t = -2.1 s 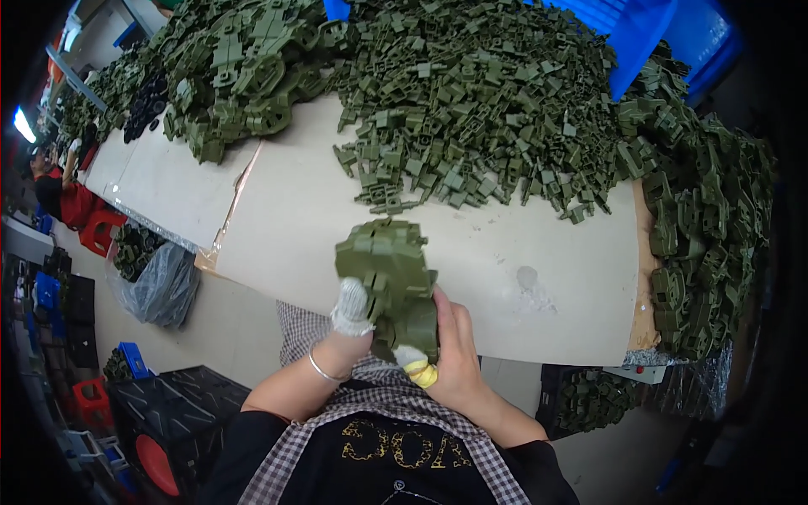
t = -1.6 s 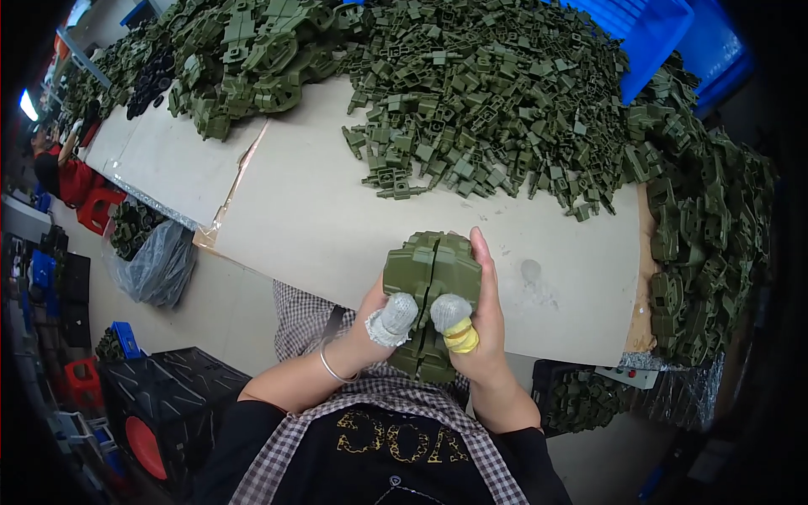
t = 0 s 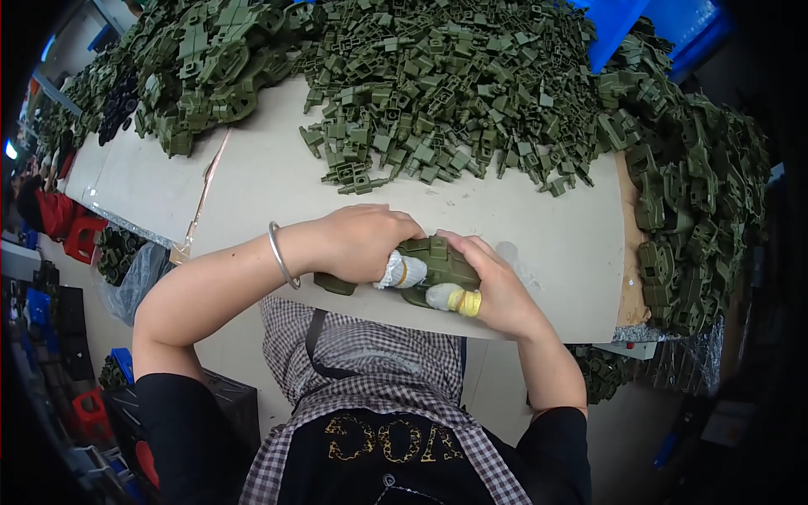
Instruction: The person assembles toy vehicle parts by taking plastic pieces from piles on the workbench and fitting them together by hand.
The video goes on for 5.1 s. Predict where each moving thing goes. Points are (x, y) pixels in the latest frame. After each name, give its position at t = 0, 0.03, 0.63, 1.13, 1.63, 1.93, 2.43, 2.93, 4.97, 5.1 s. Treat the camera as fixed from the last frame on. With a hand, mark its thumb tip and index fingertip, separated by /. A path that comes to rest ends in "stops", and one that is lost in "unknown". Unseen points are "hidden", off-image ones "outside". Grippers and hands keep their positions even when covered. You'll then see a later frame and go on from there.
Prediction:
green toy vehicle body half: (399, 278) (401, 276) (409, 256) (430, 260) (444, 254) (404, 248) hidden hidden hidden hidden
green toy vehicle body half: (427, 261) (428, 260) (410, 236) (439, 243) (450, 240) (412, 236) hidden hidden hidden hidden
green toy vehicle body half: hidden hidden hidden hidden hidden hidden (668, 287) (533, 213) (365, 329) (370, 332)
green toy vehicle body half: hidden hidden hidden hidden hidden hidden (679, 291) (551, 213) (546, 260) (546, 260)
left hand: (403, 271)/(417, 235) (402, 273)/(416, 237) (336, 263)/(353, 211) (367, 277)/(375, 220) (373, 279)/(382, 226) (344, 255)/(344, 200) (147, 79)/(133, 91) (352, 227)/(364, 193) (374, 297)/(394, 278) (385, 303)/(373, 258)
right hand: (442, 287)/(446, 236) (443, 288)/(445, 237) (468, 262)/(464, 216) (401, 263)/(394, 223) (401, 277)/(401, 227) (411, 280)/(425, 206) (652, 288)/(680, 278) (526, 250)/(548, 224) (434, 314)/(419, 305) (444, 317)/(434, 297)

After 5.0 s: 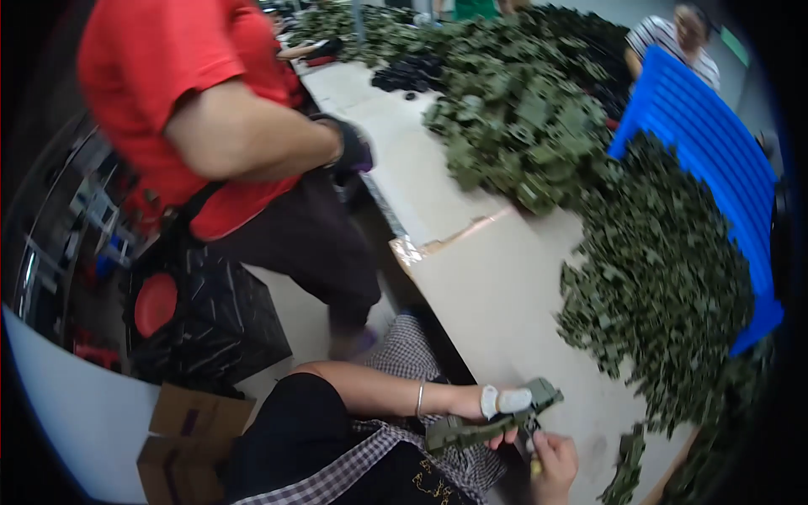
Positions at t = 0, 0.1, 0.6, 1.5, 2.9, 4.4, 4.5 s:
green toy vehicle body half: (490, 422) (497, 428) (508, 439) (510, 481) (562, 369) (580, 369) (593, 421)
small green axle connector: (532, 429) hidden hidden hidden (534, 417) (542, 413) hidden
left hand: (523, 409)/(537, 406) (525, 418)/(550, 387) (520, 442)/(553, 399) (482, 487)/(496, 472) (514, 372)/(534, 378) (530, 395)/(548, 379) (523, 443)/(555, 397)
right hand: (536, 447)/(538, 435) (530, 453)/(541, 436) (524, 454)/(544, 433) (523, 478)/(540, 474) (544, 449)/(552, 426) (536, 435)/(549, 418) (534, 440)/(547, 425)

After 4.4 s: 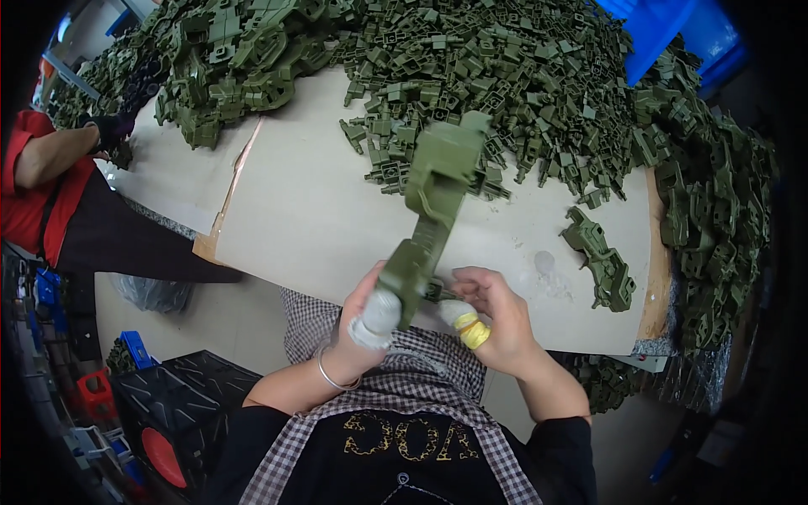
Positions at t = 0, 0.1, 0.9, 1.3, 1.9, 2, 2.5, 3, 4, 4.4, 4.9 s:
green toy vehicle body half: (432, 221) (497, 266) (501, 292) (417, 242) (396, 247) (393, 249) (370, 264) (367, 265) (379, 257) (378, 250) (383, 246)
green toy vehicle body half: (598, 259) (598, 259) (598, 259) (598, 259) (542, 259) (496, 259) (422, 272) (424, 274) (420, 261) (420, 249) (421, 244)
small green axle connector: (486, 184) (484, 187) (470, 208) (463, 219) (427, 207) (423, 205) hidden hidden hidden hidden hidden
left hand: (390, 296)/(407, 257) (431, 345)/(426, 272) (428, 338)/(434, 273) (385, 272)/(409, 229) (335, 239)/(398, 219) (339, 247)/(399, 214) (357, 274)/(399, 223) (362, 269)/(401, 221) (395, 260)/(401, 227) (370, 245)/(394, 215) (389, 235)/(400, 211)
right hand: (451, 316)/(448, 291) (457, 319)/(457, 295) (415, 319)/(423, 284) (433, 334)/(432, 311) (517, 324)/(561, 274) (462, 337)/(534, 276) (412, 352)/(465, 284) (418, 350)/(466, 279) (418, 337)/(457, 270) (423, 325)/(453, 254) (425, 321)/(456, 253)

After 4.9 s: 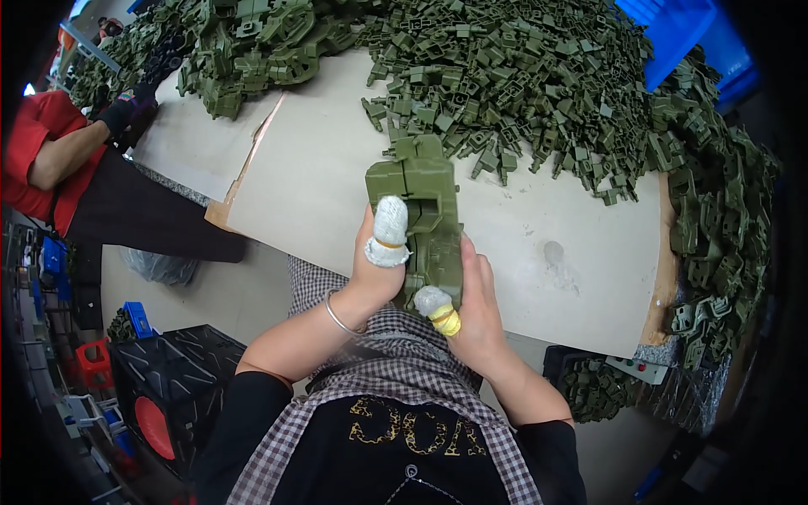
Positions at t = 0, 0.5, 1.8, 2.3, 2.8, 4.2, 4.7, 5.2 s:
green toy vehicle body half: (395, 221) (397, 211) (442, 245) (464, 236) (475, 237) hidden hidden hidden
green toy vehicle body half: (433, 221) (420, 199) (464, 237) (469, 218) (476, 222) hidden hidden hidden
green toy vehicle body half: hidden hidden hidden hidden hidden (696, 315) (550, 222) (472, 284)
green toy vehicle body half: hidden hidden hidden hidden hidden (701, 330) (566, 226) (508, 291)
left hand: (401, 210)/(414, 189) (424, 233)/(404, 193) (461, 247)/(470, 218) (408, 238)/(417, 197) (421, 254)/(427, 209) (242, 55)/(226, 35) (488, 221)/(485, 188) (471, 303)/(479, 251)
right hand: (431, 301)/(467, 233) (433, 284)/(470, 203) (478, 274)/(485, 216) (499, 262)/(527, 198) (460, 247)/(464, 199) (665, 313)/(696, 332) (518, 298)/(553, 275) (481, 290)/(525, 220)

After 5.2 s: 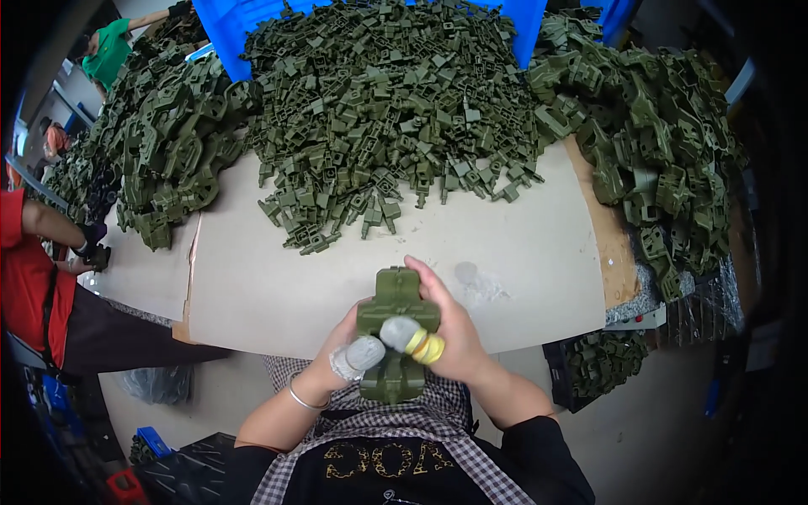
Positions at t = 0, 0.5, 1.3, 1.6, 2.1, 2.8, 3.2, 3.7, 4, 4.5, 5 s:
green toy vehicle body half: (381, 335) (315, 340) (335, 355) (353, 376) (365, 394) (394, 406) (380, 350) (307, 290) (302, 283) (362, 297) (405, 333)
green toy vehicle body half: (412, 331) (512, 249) (503, 256) stops
small green axle connector: hidden hidden (374, 302) (386, 350) hidden hidden hidden (339, 256) (329, 238) (419, 264) (393, 261)
small green axle connector: hidden hidden hidden hidden hidden hidden hidden (399, 208) (371, 326) (381, 356) (372, 352)
left hand: (389, 350)/(390, 300) (274, 307)/(325, 299) (303, 313)/(360, 315) (369, 384)/(356, 322) (376, 428)/(380, 348) (391, 430)/(401, 401) (377, 378)/(394, 358) (267, 322)/(321, 315) (276, 321)/(326, 311) (352, 366)/(346, 327) (386, 382)/(352, 323)
right hand: (389, 337)/(412, 260) (496, 230)/(502, 179) (412, 291)/(409, 272) (391, 353)/(387, 340) (404, 385)/(398, 372) (412, 390)/(405, 375) (398, 341)/(401, 328) (412, 226)/(415, 216) (403, 336)/(398, 315) (389, 377)/(388, 360) (376, 361)/(373, 343)

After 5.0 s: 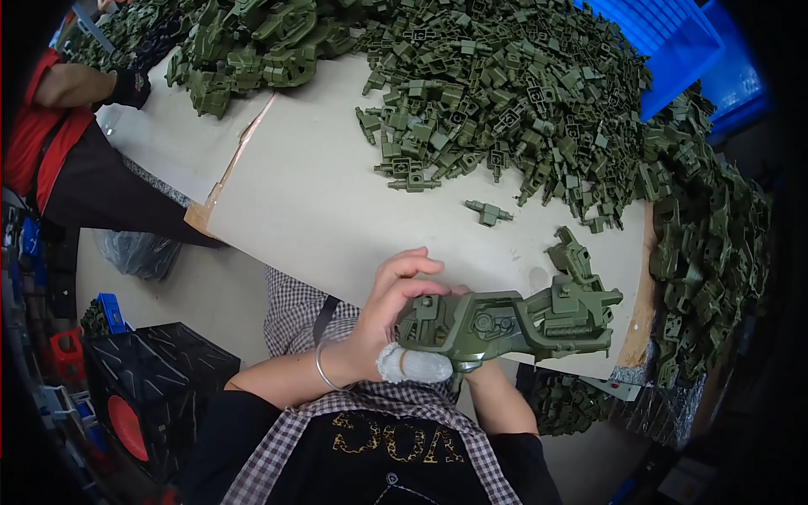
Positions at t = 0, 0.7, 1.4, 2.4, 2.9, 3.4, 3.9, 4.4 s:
green toy vehicle body half: (502, 322) (421, 242) (379, 246) (389, 241) (383, 220) (382, 226) (385, 224) (380, 236)
green toy vehicle body half: (574, 263) (574, 263) (429, 256) (434, 247) (431, 228) (423, 230) (422, 229) (403, 231)
small green axle connector: (503, 241) (471, 222) hidden hidden hidden hidden hidden hidden
left hand: (449, 362)/(439, 287) (377, 259)/(417, 238) (349, 271)/(406, 206) (409, 260)/(414, 228) (400, 248)/(405, 216) (409, 245)/(412, 212) (400, 245)/(402, 215) (400, 250)/(410, 223)
right hand: (424, 330)/(423, 309) (425, 345)/(433, 320) (419, 331)/(493, 273) (415, 313)/(466, 254) (412, 297)/(465, 238) (412, 303)/(460, 239) (410, 298)/(458, 237) (402, 311)/(465, 240)

